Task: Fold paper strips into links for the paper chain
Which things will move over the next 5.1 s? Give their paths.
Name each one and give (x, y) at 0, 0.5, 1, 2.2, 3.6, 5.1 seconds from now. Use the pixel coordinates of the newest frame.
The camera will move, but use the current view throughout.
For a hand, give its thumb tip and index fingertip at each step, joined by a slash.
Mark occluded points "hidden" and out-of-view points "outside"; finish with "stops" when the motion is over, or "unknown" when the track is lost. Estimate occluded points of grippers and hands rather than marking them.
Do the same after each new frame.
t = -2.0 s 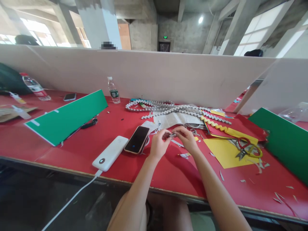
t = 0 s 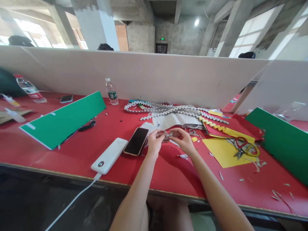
left hand: (167, 133)/(165, 132) (165, 131)/(162, 130) (164, 133)/(163, 133) (170, 134)/(168, 133) (170, 136)/(174, 132) (168, 134)/(168, 130)
right hand: (169, 137)/(170, 132) (173, 134)/(173, 133) (175, 133)/(175, 129) (174, 133)/(174, 135) (175, 132)/(177, 132) (168, 139)/(169, 135)

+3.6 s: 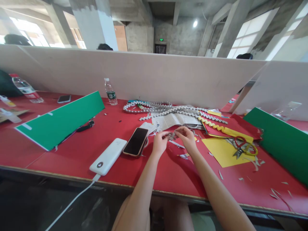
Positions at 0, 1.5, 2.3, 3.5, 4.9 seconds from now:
left hand: (170, 136)/(174, 132) (168, 133)/(167, 130) (168, 135)/(170, 131) (170, 132)/(168, 125) (167, 132)/(166, 125)
right hand: (175, 131)/(177, 131) (168, 139)/(169, 135) (172, 134)/(172, 134) (172, 134)/(174, 129) (171, 133)/(174, 129)

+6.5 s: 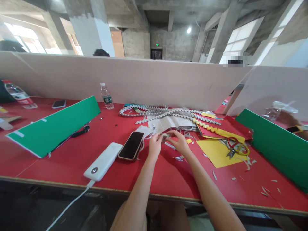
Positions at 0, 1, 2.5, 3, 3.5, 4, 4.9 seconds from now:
left hand: (164, 135)/(165, 134) (167, 137)/(167, 135) (159, 136)/(158, 135) (158, 131)/(160, 133) (159, 133)/(158, 136) (165, 139)/(167, 138) (165, 137)/(167, 136)
right hand: (167, 138)/(166, 134) (170, 135)/(171, 133) (167, 139)/(166, 134) (165, 139)/(165, 137) (170, 135)/(170, 133) (176, 131)/(175, 131) (176, 131)/(175, 130)

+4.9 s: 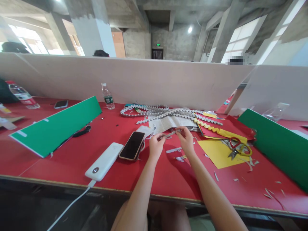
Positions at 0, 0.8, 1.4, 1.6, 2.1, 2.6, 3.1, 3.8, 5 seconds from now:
left hand: (166, 137)/(168, 136) (171, 138)/(173, 142) (171, 138)/(172, 139) (174, 139)/(174, 140) (167, 135)/(166, 136) (170, 137)/(170, 136) (169, 137)/(170, 136) (169, 137)/(170, 137) (169, 140)/(169, 135)
right hand: (177, 131)/(176, 130) (173, 134)/(174, 130) (171, 135)/(172, 134) (172, 135)/(174, 133) (172, 134)/(173, 133) (169, 135)/(169, 137) stops

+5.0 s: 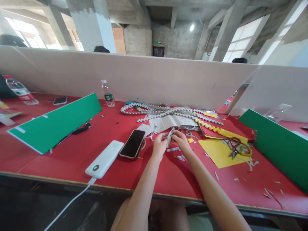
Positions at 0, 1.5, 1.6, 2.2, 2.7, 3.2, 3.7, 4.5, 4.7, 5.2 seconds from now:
folded newspaper strip: (170, 137) (172, 133) (172, 134) (167, 130) (171, 132) (176, 133) (172, 137) (167, 133) (167, 133) (170, 133)
left hand: (170, 139)/(170, 134) (170, 135)/(166, 129) (171, 135)/(166, 130) (162, 136)/(159, 132) (169, 139)/(165, 132) (176, 142)/(172, 132) (168, 134)/(169, 134) (167, 138)/(169, 141) (166, 138)/(168, 141) (169, 138)/(165, 143)
right hand: (171, 136)/(171, 135) (179, 133)/(177, 135) (180, 132)/(178, 135) (193, 124)/(192, 131) (170, 134)/(171, 138) (177, 131)/(178, 133) (174, 132)/(176, 137) (169, 136)/(169, 131) (169, 137)/(169, 132) (168, 137)/(168, 135)

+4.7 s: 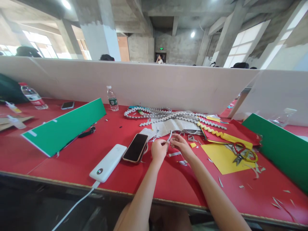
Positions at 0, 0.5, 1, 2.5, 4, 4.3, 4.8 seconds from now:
folded newspaper strip: (169, 137) (173, 137) (172, 140) (171, 140) (170, 142) (171, 148) (172, 148)
left hand: (169, 142)/(171, 145) (171, 143)/(168, 147) (174, 142)/(168, 145) (172, 139)/(169, 139) (168, 145)/(168, 142) (169, 150)/(170, 146) (168, 149)/(169, 148)
right hand: (171, 141)/(171, 136) (170, 141)/(171, 140) (173, 140)/(173, 136) (174, 138)/(176, 139) (171, 145)/(170, 139) (173, 150)/(173, 149) (174, 149)/(177, 154)

